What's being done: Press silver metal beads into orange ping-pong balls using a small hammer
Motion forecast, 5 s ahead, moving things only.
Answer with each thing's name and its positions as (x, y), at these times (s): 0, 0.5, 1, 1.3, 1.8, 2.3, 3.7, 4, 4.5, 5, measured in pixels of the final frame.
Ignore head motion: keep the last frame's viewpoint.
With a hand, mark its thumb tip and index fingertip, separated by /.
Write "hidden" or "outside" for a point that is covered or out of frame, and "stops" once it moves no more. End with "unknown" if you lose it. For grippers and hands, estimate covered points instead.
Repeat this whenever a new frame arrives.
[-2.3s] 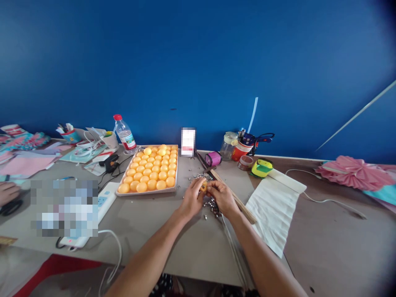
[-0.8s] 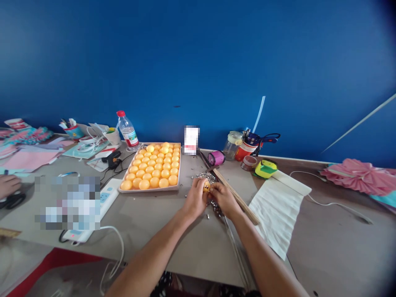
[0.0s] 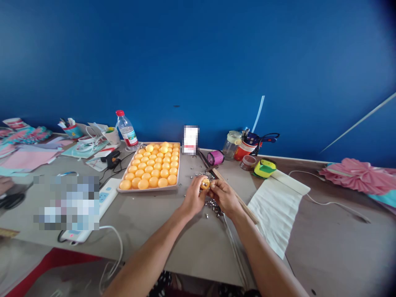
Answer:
left hand: (208, 188)/(208, 179) (208, 188)/(210, 179) (207, 190)/(211, 180) (208, 192)/(213, 183) (208, 189)/(205, 178) (208, 188)/(205, 178) (210, 187)/(207, 176) (209, 187)/(208, 177) (209, 189)/(210, 179) (205, 183)/(201, 172)

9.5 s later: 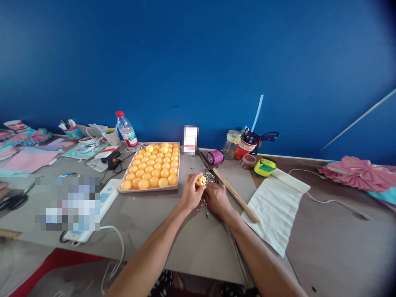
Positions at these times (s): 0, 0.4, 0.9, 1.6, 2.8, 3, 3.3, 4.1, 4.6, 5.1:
left hand: (202, 185)/(203, 174) (202, 186)/(203, 174) (203, 186)/(204, 175) (204, 188)/(208, 179) (210, 188)/(209, 179) (206, 183)/(203, 175) (201, 178)/(201, 173) (203, 182)/(202, 173) stops
right hand: (205, 192)/(203, 194) (212, 188)/(210, 190) (211, 184)/(209, 182) (208, 186)/(208, 187) (215, 181)/(215, 182) (217, 183)/(213, 180) (210, 192)/(207, 188) (214, 182)/(213, 183) (214, 180)/(215, 182) (209, 185)/(209, 184)

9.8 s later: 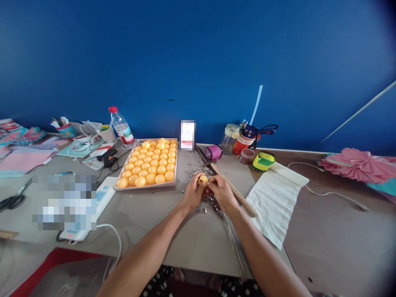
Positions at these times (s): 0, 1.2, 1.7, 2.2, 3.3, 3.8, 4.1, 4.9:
orange ping-pong ball with silver studs: (203, 181) (189, 173) (186, 174) (185, 173) (182, 174) (180, 174) (180, 174) (187, 170)
small hammer with wooden handle: (233, 190) (222, 173) (207, 182) (212, 178) (214, 176) (207, 180) (206, 180) (215, 175)
left hand: (207, 183)/(205, 176) (188, 170)/(189, 171) (185, 170)/(188, 171) (180, 169)/(188, 171) (180, 168)/(185, 174) (175, 166)/(183, 176) (175, 165)/(183, 176) (182, 169)/(187, 167)
right hand: (205, 181)/(209, 183) (221, 175)/(220, 177) (211, 182)/(216, 189) (213, 180)/(217, 188) (211, 181)/(215, 189) (210, 182)/(216, 190) (210, 182)/(216, 190) (214, 179)/(216, 186)

